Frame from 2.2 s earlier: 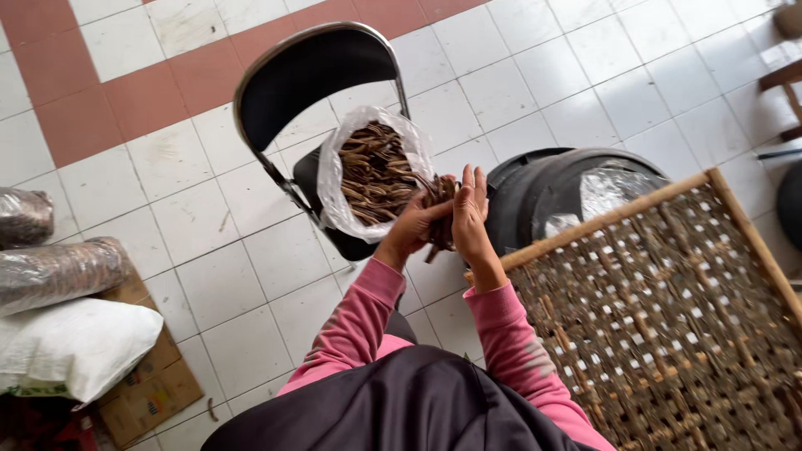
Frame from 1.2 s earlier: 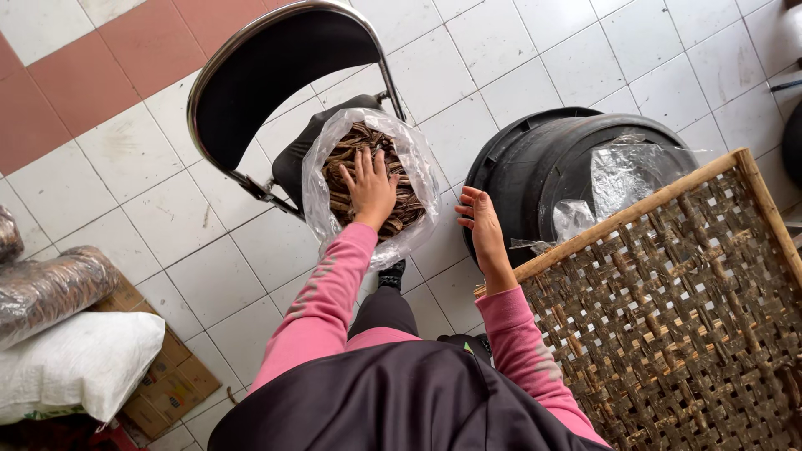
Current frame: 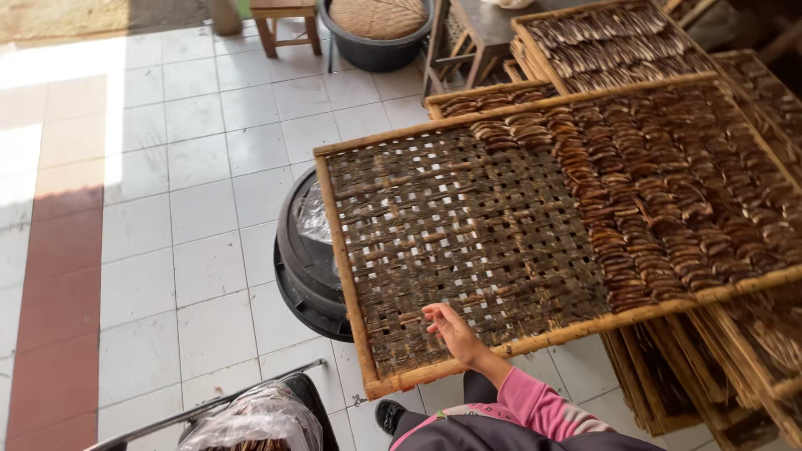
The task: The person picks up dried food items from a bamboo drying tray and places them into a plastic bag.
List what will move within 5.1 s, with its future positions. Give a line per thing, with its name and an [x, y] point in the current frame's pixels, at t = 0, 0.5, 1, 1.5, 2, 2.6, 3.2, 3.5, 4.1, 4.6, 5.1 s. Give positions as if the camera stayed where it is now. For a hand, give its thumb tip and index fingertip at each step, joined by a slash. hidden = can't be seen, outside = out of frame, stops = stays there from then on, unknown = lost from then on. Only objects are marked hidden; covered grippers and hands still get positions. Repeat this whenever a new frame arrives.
handful of dried banana slices: [494, 133] [494, 133] [494, 133] [479, 145] [484, 149] [477, 139] [482, 145] [481, 146] [453, 129] [478, 150] [471, 152]
handful of dried banana slices: [530, 128] [530, 128] [530, 128] [552, 151] [513, 151] [539, 141] [522, 143] [515, 144] [531, 131] [511, 145] [491, 147]
right hand: [438, 311]/[425, 310] [551, 222]/[542, 222] [518, 155]/[524, 146] [559, 134]/[556, 141] [512, 154]/[506, 151] [548, 131]/[545, 132] [516, 140]/[521, 137] [512, 150]/[508, 146] [521, 125]/[526, 123] [511, 140]/[507, 137] [485, 148]/[486, 132]

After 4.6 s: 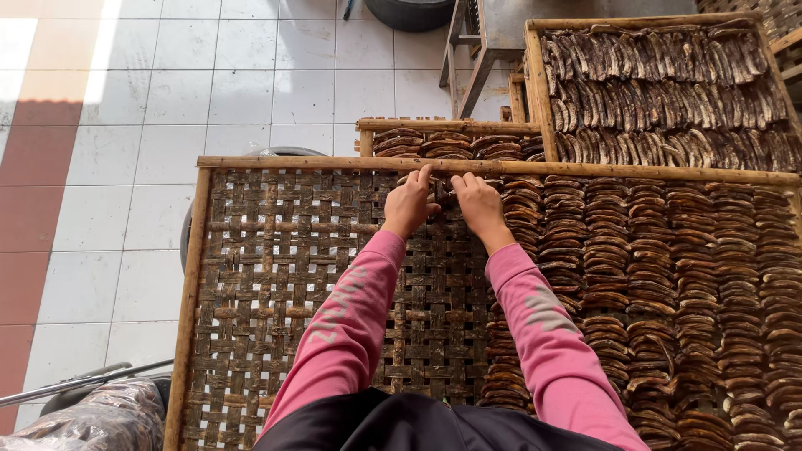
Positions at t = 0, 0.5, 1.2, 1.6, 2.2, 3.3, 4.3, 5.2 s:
handful of dried banana slices: [421, 194] [414, 193] [355, 259] [262, 395] outside outside hidden hidden
handful of dried banana slices: [464, 195] [437, 194] [403, 263] [280, 416] outside outside hidden hidden
left hand: [438, 207]/[427, 164] [414, 202]/[414, 177] [364, 259]/[347, 244] [216, 390]/[219, 364] outside outside [79, 448]/[68, 438] outside
right hand: [463, 189]/[459, 185] [427, 196]/[431, 175] [378, 263]/[377, 254] [231, 409]/[239, 400] outside outside outside/[122, 443] outside/[118, 438]

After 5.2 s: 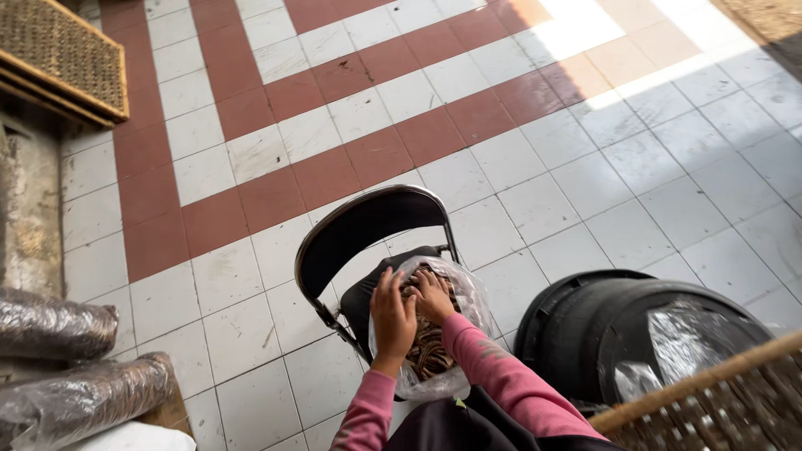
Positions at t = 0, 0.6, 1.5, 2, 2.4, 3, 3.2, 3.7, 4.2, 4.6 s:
left hand: [412, 296]/[401, 274] outside/[498, 429] outside outside outside outside outside outside outside outside
right hand: [411, 285]/[418, 266] outside outside outside outside outside outside outside outside outside

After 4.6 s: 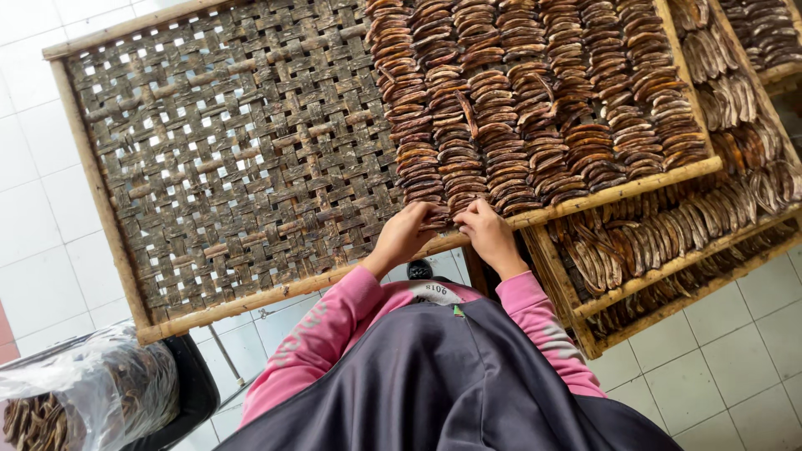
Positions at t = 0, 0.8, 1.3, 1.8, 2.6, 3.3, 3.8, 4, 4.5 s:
bunch of dark dried banana slices: [427, 220] [439, 214] [409, 201] [421, 201] [424, 199] [426, 202] [416, 189] [379, 185] [409, 187]
bunch of brown dried banana slices: [466, 213] [499, 216] [466, 218] [499, 213] [458, 206] [515, 205] [460, 223] [456, 223] [504, 204]
left hand: [434, 234]/[434, 211] [436, 220]/[443, 197] [422, 210]/[413, 179] [431, 203]/[430, 180] [434, 204]/[429, 182] [436, 212]/[438, 188] [430, 196]/[430, 173] [375, 172]/[372, 151] [431, 197]/[420, 164]
right hand: [463, 226]/[460, 219] [491, 203]/[491, 202] [454, 216]/[459, 210] [488, 198]/[488, 201] [447, 207]/[445, 198] [515, 184]/[512, 182] [456, 230]/[449, 226] [460, 229]/[445, 223] [502, 178]/[496, 177]

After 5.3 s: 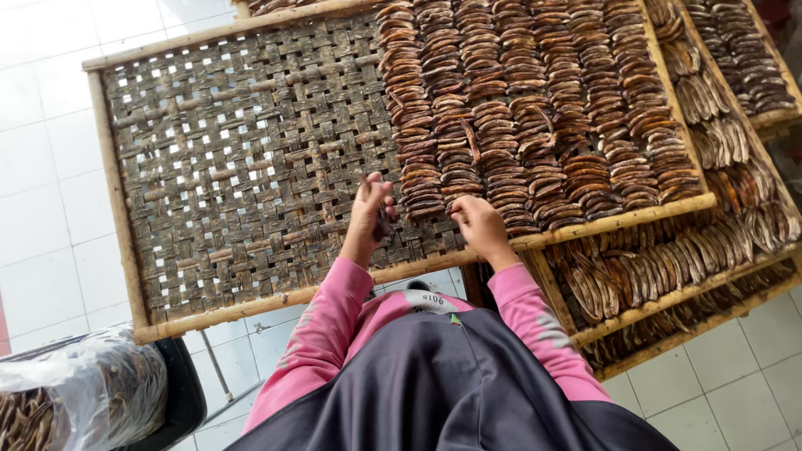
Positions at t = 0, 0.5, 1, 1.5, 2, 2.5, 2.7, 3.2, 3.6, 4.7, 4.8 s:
bunch of dark dried banana slices: [380, 213] [414, 209] [382, 205] [419, 202] [411, 204] [386, 199] [392, 196] [416, 200] [357, 208] [362, 198] [371, 203]
bunch of brown dried banana slices: [466, 218] [484, 223] [465, 209] [498, 221] [451, 202] [505, 206] [530, 207] [461, 193] [443, 200] [481, 217] [474, 202]
left hand: [382, 186]/[382, 173] [432, 215]/[438, 195] [386, 184]/[390, 167] [436, 206]/[444, 188] [424, 208]/[430, 189] [381, 187]/[389, 163] [399, 176]/[395, 157] [434, 203]/[434, 182] [344, 187]/[344, 170] [349, 181]/[354, 162] [362, 173]/[364, 161]
right hand: [455, 212]/[457, 206] [473, 207]/[477, 202] [457, 206]/[456, 203] [498, 190]/[496, 189] [452, 201]/[444, 196] [495, 185]/[494, 183] [550, 181]/[544, 183] [450, 194]/[454, 183] [438, 204]/[432, 197] [465, 194]/[469, 188] [460, 196]/[463, 188]

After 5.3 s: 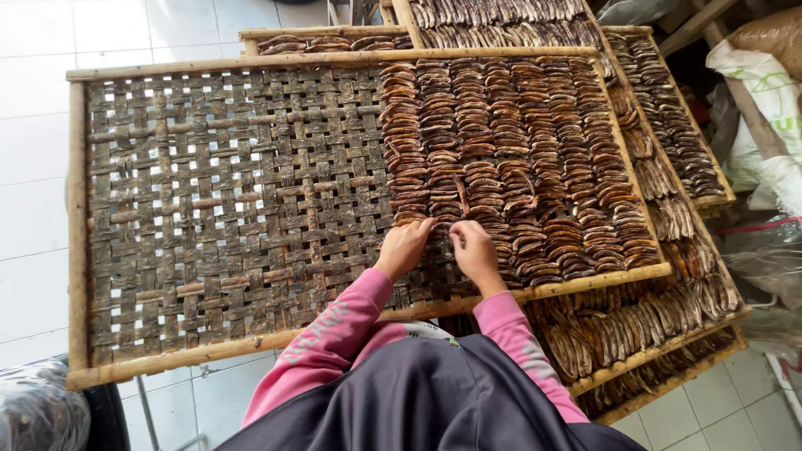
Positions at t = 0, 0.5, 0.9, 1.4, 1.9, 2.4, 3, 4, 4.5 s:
bunch of dark dried banana slices: [411, 238] [415, 238] [388, 228] [418, 231] [406, 228] [397, 227] [409, 232] [261, 380] [211, 444]
bunch of brown dried banana slices: [464, 242] [456, 249] [486, 258] [456, 232] [448, 234] [477, 249] [454, 233] [473, 191] [443, 268]
left hand: [421, 234]/[433, 218] [422, 234]/[435, 216] [391, 202]/[396, 190] [422, 240]/[422, 211] [411, 234]/[412, 211] [367, 201]/[410, 194] [419, 233]/[431, 215] [232, 372]/[226, 349] [180, 440]/[174, 421]
right hand: [455, 234]/[454, 230] [447, 253]/[447, 240] [486, 231]/[483, 232] [447, 227]/[450, 223] [439, 232]/[441, 224] [464, 226]/[469, 219] [445, 234]/[447, 219] [456, 187]/[460, 174] [430, 246]/[431, 234]

